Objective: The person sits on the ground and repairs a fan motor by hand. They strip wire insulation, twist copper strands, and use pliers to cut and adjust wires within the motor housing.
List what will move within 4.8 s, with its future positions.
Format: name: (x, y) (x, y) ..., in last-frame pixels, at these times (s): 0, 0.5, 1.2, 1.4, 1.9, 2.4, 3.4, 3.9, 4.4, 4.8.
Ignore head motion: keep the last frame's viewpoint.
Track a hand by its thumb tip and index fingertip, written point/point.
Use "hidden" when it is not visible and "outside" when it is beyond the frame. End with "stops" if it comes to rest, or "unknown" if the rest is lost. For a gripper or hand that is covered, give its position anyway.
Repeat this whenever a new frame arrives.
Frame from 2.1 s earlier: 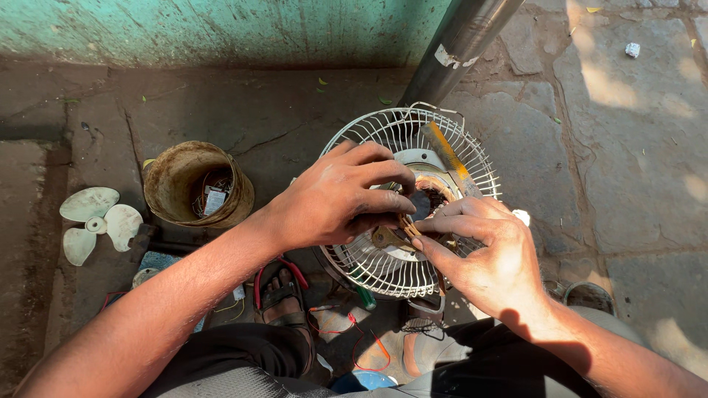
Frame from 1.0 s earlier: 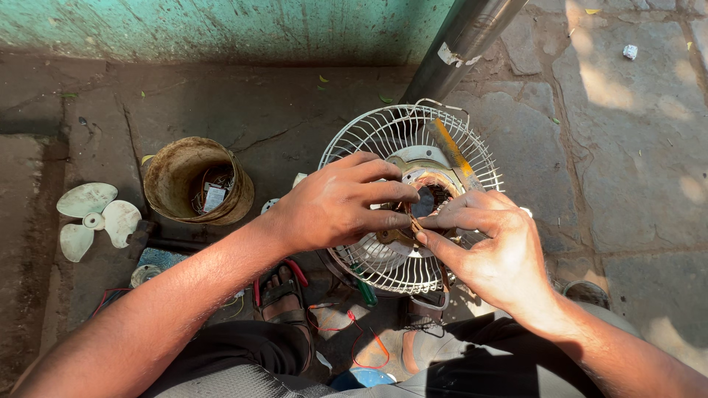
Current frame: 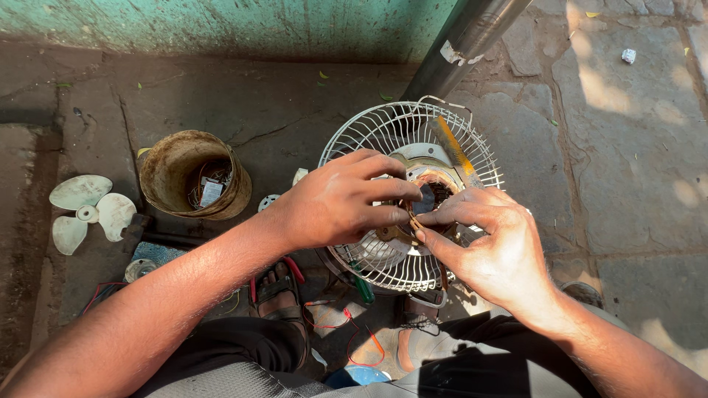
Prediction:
left hand: (376, 230)/(402, 216) (391, 212)/(407, 184) (375, 204)/(373, 189) (372, 191)/(364, 178) (387, 180)/(381, 168) (392, 205)/(411, 181) (391, 200)/(403, 180) (396, 196)/(401, 178) (393, 198)/(401, 183) (389, 202)/(399, 186)

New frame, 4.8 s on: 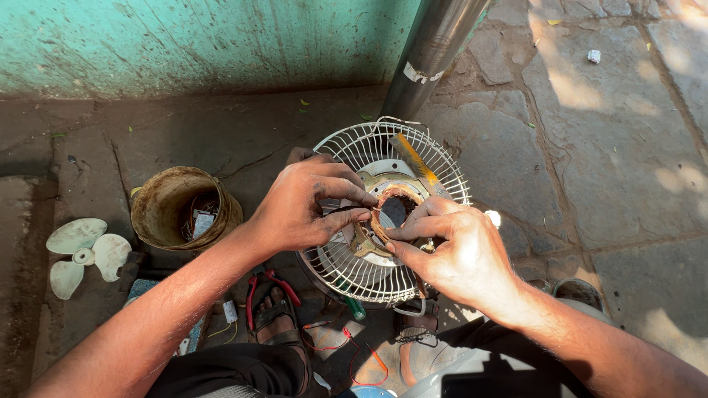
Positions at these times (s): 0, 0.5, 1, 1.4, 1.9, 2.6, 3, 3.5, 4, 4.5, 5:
thin sleeved copper motor wire: (378, 229) (377, 228) (361, 227) (355, 230) (376, 228) (387, 240) (390, 241) (399, 245) stops
left hand: (366, 217)/(373, 201) (364, 217)/(371, 197) (343, 211)/(347, 197) (337, 209)/(338, 196) (365, 204)/(365, 191) (380, 247)/(381, 229) (378, 247)/(375, 227) (378, 244)/(377, 224) (377, 244)/(372, 225) (379, 244)/(375, 221) (380, 244)/(377, 221)
right hand: (396, 251)/(395, 235) (396, 250)/(395, 234) (381, 254)/(382, 239) (377, 256)/(372, 240) (393, 249)/(393, 235) (399, 249)/(398, 238) (404, 249)/(403, 235) (433, 252)/(430, 237) (416, 255)/(414, 237) (407, 265)/(423, 243) (411, 264)/(417, 251)

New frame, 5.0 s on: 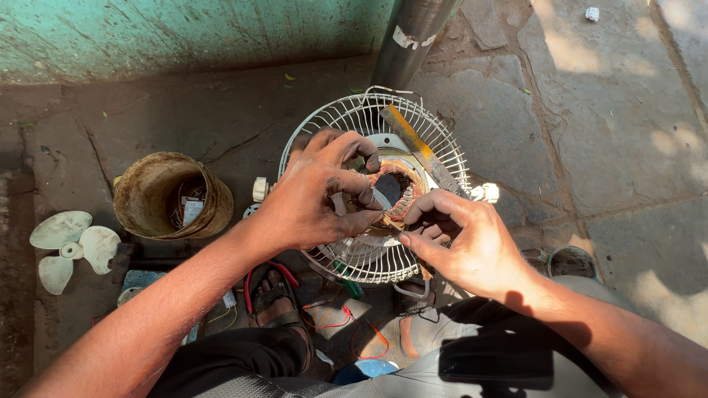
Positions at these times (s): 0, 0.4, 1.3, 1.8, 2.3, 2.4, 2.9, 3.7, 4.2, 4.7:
left hand: (374, 224)/(371, 200) (375, 223)/(371, 202) (374, 235)/(377, 220) (366, 234)/(375, 219) (368, 234)/(373, 221) (369, 234)/(373, 222) (372, 233)/(372, 219) (381, 232)/(380, 215) stops
right hand: (407, 241)/(413, 228) (407, 230)/(403, 212) (404, 235)/(396, 215) (418, 229)/(424, 213) (410, 239)/(413, 232) (411, 239)/(415, 233) (411, 227)/(416, 211) (407, 235)/(402, 217) (405, 236)/(401, 217) (402, 233)/(399, 211)

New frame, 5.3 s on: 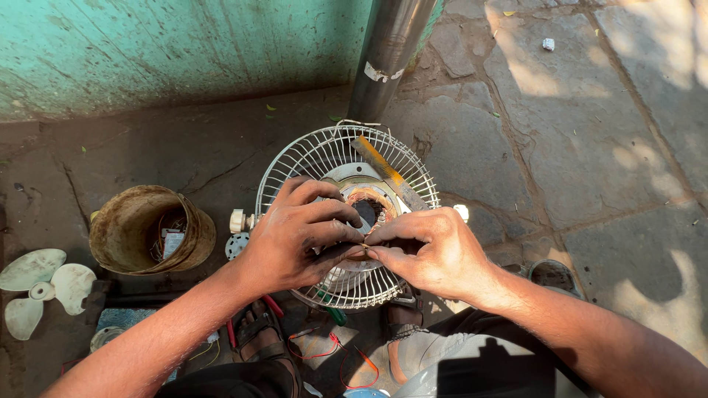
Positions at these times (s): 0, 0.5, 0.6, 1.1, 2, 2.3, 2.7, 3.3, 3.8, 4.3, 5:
thin sleeved copper motor wire: (364, 247) (364, 246) (365, 245) (365, 246) (383, 278) (379, 289) (377, 277) (373, 247) (372, 237) (372, 237) (367, 232)
left hand: (354, 258)/(359, 237) (345, 260)/(357, 238) (346, 261)/(356, 238) (355, 261)/(362, 235) (347, 296)/(367, 266) (346, 295)/(361, 273) (355, 285)/(365, 259) (361, 253)/(366, 232) (341, 216)/(342, 198) (362, 244)/(362, 230) (338, 218)/(339, 202)
right hand: (376, 253)/(371, 239) (377, 254)/(373, 241) (377, 253)/(372, 240) (380, 251)/(378, 239) (421, 307)/(401, 270) (426, 314)/(400, 293) (392, 293)/(388, 276) (387, 257)/(383, 239) (386, 243)/(380, 227) stops

